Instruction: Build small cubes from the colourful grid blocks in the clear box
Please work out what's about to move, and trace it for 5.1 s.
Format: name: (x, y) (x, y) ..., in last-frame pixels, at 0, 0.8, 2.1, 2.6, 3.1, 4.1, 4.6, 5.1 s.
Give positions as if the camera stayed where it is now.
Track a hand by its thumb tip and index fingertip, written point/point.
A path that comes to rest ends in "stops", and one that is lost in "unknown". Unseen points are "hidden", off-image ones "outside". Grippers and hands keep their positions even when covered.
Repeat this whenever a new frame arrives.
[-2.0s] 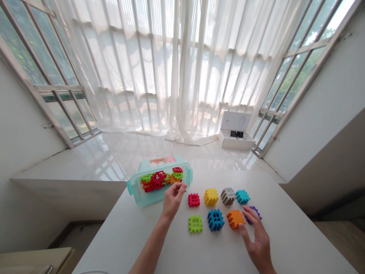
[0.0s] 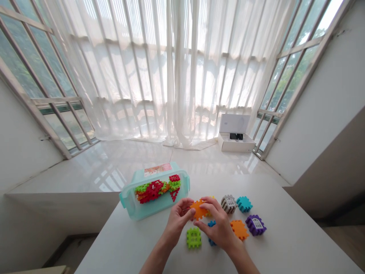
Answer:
orange grid block: (199, 209) (248, 226) (239, 228) (238, 228) (244, 228) stops
red window grid block: (155, 188) (155, 188) (155, 188) (155, 188) (155, 187) (193, 200) (201, 206) (200, 209)
left hand: (195, 209)/(193, 204) (180, 197)/(182, 193) (176, 195)/(179, 192) (176, 195)/(178, 192) (165, 193)/(164, 192) (190, 208)/(189, 204) (200, 217)/(198, 208) (200, 219)/(198, 203)
right hand: (197, 221)/(199, 209) (247, 236)/(251, 225) (239, 236)/(241, 227) (239, 237)/(242, 226) (232, 212)/(229, 206) (209, 215)/(207, 204) (208, 213)/(207, 208) (207, 215)/(206, 210)

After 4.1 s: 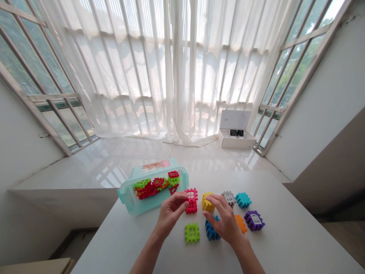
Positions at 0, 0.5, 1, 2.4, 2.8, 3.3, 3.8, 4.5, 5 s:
red window grid block: (191, 196) (199, 202) (198, 204) (191, 204) stops
red window grid block: (159, 182) (159, 182) (159, 182) (159, 182) (159, 182) (159, 181) (164, 183) (202, 215) (202, 211)
left hand: (188, 203)/(187, 199) (198, 212)/(196, 204) (198, 214)/(196, 199) (190, 211)/(192, 200) (172, 192)/(173, 190) (164, 194)/(164, 186) (162, 189)/(163, 182) (198, 212)/(204, 212) (199, 212)/(197, 208)
right hand: (207, 211)/(205, 199) (206, 209)/(205, 203) (205, 210)/(204, 205) (213, 204)/(209, 202) (214, 204)/(210, 201) (214, 204)/(210, 202) (214, 204)/(210, 201) (205, 214)/(203, 215) (207, 208)/(206, 198)

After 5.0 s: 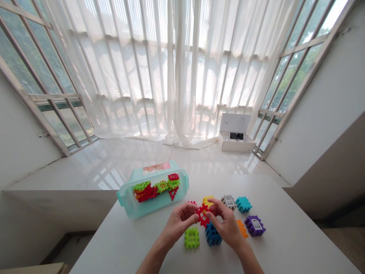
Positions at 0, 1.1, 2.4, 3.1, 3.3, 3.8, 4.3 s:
red window grid block: (203, 215) (200, 216) (190, 205) stops
left hand: (200, 216)/(198, 212) (202, 215)/(197, 212) (189, 212)/(192, 207) (192, 214)/(194, 209) (191, 215)/(193, 210) (184, 204)/(185, 201) (164, 194)/(163, 189)
right hand: (207, 212)/(206, 202) (204, 215)/(202, 208) (212, 205)/(209, 199) (213, 206)/(209, 201) (213, 206)/(208, 202) (214, 205)/(210, 202) (217, 205)/(211, 202)

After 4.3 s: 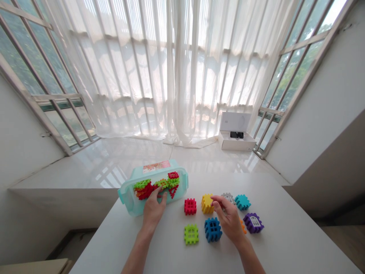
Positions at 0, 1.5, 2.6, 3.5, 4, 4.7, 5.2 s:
lime green grid block: (163, 183) (197, 209) (191, 229) (190, 229) (190, 229) (191, 233) (191, 233)
left hand: (164, 192)/(163, 187) (195, 221)/(197, 208) (187, 247)/(192, 231) (188, 249)/(192, 232) (188, 251)/(191, 233) (161, 189)/(159, 189) (152, 189)/(150, 182)
right hand: (215, 202)/(210, 199) (205, 211)/(204, 198) (213, 205)/(211, 193) stops

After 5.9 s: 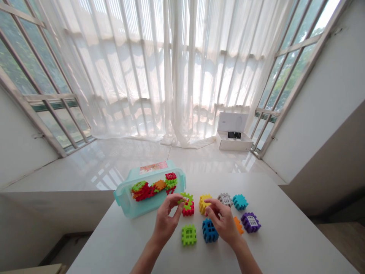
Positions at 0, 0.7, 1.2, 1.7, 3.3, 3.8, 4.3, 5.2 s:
lime green grid block: (186, 201) (197, 220) (208, 267) stops
left hand: (183, 204)/(181, 199) (194, 231)/(199, 212) (188, 218)/(194, 217) (167, 264)/(174, 249) unknown
right hand: (208, 207)/(203, 204) (201, 214)/(199, 204) (208, 209)/(205, 204) (224, 253)/(219, 249) unknown

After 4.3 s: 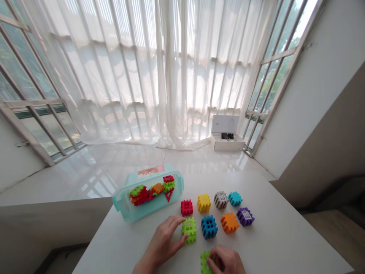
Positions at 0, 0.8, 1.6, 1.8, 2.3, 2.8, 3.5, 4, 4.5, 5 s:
lime green grid block: (208, 262) (208, 262) (208, 262) (208, 262) (208, 262) (209, 262) (202, 260) (196, 262) (202, 249) (190, 231)
left hand: (184, 234)/(187, 222) (185, 238)/(188, 225) (186, 244)/(189, 229) (187, 246)/(190, 230) (187, 245)/(190, 232) (187, 246)/(191, 229) (197, 256)/(196, 251) (196, 251)/(198, 253) (202, 267)/(201, 241) (187, 245)/(192, 229)

